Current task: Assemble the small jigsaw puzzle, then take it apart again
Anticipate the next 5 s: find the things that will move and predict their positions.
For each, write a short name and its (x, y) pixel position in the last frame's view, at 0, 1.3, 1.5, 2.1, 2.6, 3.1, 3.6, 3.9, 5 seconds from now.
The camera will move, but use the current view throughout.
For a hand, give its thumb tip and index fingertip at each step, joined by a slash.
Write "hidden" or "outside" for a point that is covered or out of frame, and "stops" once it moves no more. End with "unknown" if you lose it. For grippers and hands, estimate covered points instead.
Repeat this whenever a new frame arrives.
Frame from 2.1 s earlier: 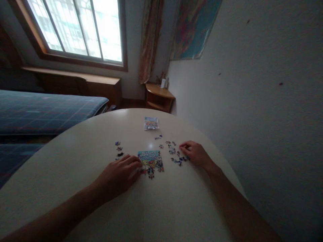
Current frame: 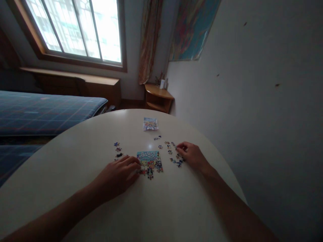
multicolored puzzle piece: (170, 152) (167, 158) (159, 160) (141, 164) (139, 168) (139, 169) stops
left hand: (138, 174)/(142, 171) (134, 167)/(139, 167) (137, 166)/(141, 165) (136, 164)/(138, 164) (135, 166)/(137, 168) (135, 167)/(137, 170) (124, 154)/(126, 153) (112, 147)/(116, 145) (119, 151)/(119, 150)
right hand: (178, 149)/(177, 148) (168, 159)/(167, 155) (160, 161)/(158, 158) (145, 168)/(143, 164) (143, 175)/(141, 174) (143, 179)/(140, 176) (143, 181)/(139, 174) (141, 186)/(136, 173) (144, 183)/(138, 173)

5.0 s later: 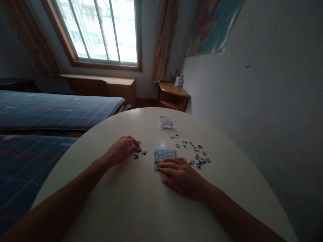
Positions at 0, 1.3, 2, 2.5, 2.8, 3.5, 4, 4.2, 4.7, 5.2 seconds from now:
blue and yellow corner puzzle piece: hidden hidden hidden hidden hidden (192, 148) (192, 149) (187, 146) (167, 159) (165, 162)
reddish puzzle piece: (137, 146) hidden hidden hidden hidden hidden hidden hidden (134, 152) (134, 152)
left hand: (138, 147)/(138, 147) (138, 146)/(139, 144) (146, 147)/(148, 143) (148, 149)/(148, 143) (148, 148)/(147, 143) (150, 151)/(150, 144) (155, 156)/(156, 148) (158, 159)/(160, 151) (165, 163)/(166, 163) (162, 162)/(164, 165)
right hand: (163, 181)/(157, 171) (172, 171)/(165, 163) (183, 152)/(183, 142) (189, 151)/(186, 145) (197, 149)/(195, 144) (191, 146)/(190, 145) (193, 151)/(191, 148) (188, 147)/(186, 147) (168, 161)/(164, 156) (166, 166)/(165, 161)

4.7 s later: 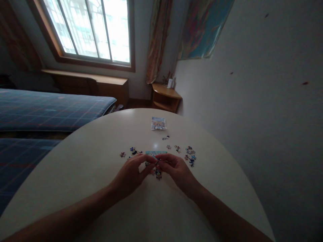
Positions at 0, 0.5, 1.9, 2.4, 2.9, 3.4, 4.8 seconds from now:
blue and yellow corner puzzle piece: (157, 160) (155, 163) (148, 190) (148, 190) (148, 188) (150, 186) (147, 191)
blue edge puzzle piece: (133, 149) (133, 149) (133, 149) (132, 148) (136, 148) (152, 173) (148, 182)
left hand: (154, 165)/(156, 164) (152, 163)/(154, 167) (126, 149)/(127, 148) (132, 149)/(132, 147) (135, 149)/(136, 148) (150, 173)/(151, 174) (137, 159)/(139, 159)
right hand: (157, 162)/(155, 158) (156, 168)/(155, 163) (157, 189)/(155, 182) (158, 182)/(157, 178) (152, 192)/(149, 191) (155, 187)/(155, 191) (153, 217)/(149, 195)

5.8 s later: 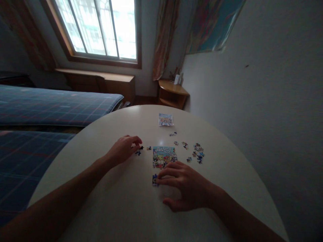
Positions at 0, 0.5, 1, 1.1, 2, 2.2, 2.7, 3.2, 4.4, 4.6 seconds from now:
black edge puzzle piece: (141, 147) (149, 150) (164, 171) (165, 176) (168, 184) stops
black and tan puzzle piece: (149, 148) (149, 148) (149, 148) (149, 148) (149, 148) (149, 148) (149, 148) (149, 148) (151, 150) (155, 153)
dark patterned puzzle piece: hidden hidden hidden hidden hidden hidden (199, 154) (195, 154) (192, 152) (185, 151)
left hand: (139, 146)/(141, 145) (147, 149)/(149, 151) (163, 168)/(161, 168) (158, 174)/(159, 170) (153, 181)/(157, 183) (146, 166)/(149, 166) (136, 151)/(137, 150) (143, 148)/(143, 150) (149, 149)/(151, 149) (153, 151)/(154, 152)
right hand: (164, 205)/(157, 187) (171, 168)/(168, 167) (164, 176)/(162, 171) (166, 180)/(165, 176) (185, 171)/(184, 170) (205, 157)/(204, 159) (201, 157)/(199, 154) (198, 155)/(197, 154) (192, 151)/(191, 152) (185, 152)/(183, 152)

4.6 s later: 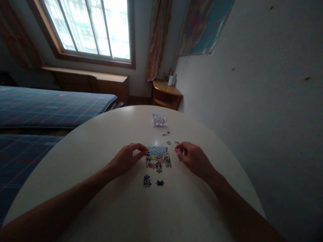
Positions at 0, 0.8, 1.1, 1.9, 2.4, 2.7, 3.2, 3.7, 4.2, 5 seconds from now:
dark patterned puzzle piece: (177, 150) (166, 168) (166, 180) (165, 182) stops
black and white puzzle piece: (178, 146) (178, 146) (178, 146) (178, 146) (178, 146) (178, 146) (180, 146) (179, 148) (178, 150) (175, 154)
left hand: (145, 151)/(147, 152) (158, 189)/(162, 189) (157, 202)/(163, 195) (156, 205)/(160, 194) (159, 195)/(162, 190) (158, 194)/(162, 191) (158, 194)/(162, 192) (158, 190)/(160, 193) (154, 178)/(158, 179) (154, 178)/(157, 179)
right hand: (177, 151)/(175, 151) (166, 170)/(165, 170) (167, 179)/(167, 180) (167, 181)/(167, 183) (189, 153)/(187, 150) (187, 153)/(186, 152) (181, 146)/(181, 146) (179, 150)/(180, 149) (179, 151)/(178, 148) (175, 154)/(175, 152)

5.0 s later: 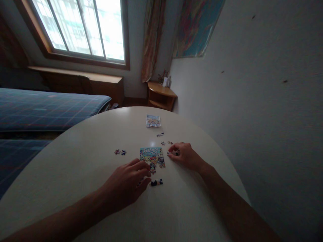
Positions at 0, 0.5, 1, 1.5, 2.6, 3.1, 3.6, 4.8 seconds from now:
black and white puzzle piece: (169, 154) (156, 162) (150, 176) (150, 182) hidden hidden hidden hidden
left hand: (147, 179)/(151, 179) (148, 169)/(151, 166) (146, 176)/(149, 178) (145, 180)/(147, 183) (139, 186)/(144, 184) (138, 187)/(144, 184) (140, 187)/(146, 182) (141, 193)/(147, 191)
right hand: (169, 154)/(169, 153) (161, 162)/(159, 162) (154, 187)/(154, 177) (154, 189)/(154, 185) (150, 189)/(150, 184) (150, 188)/(150, 184) (152, 195)/(151, 181) (172, 164)/(171, 165)

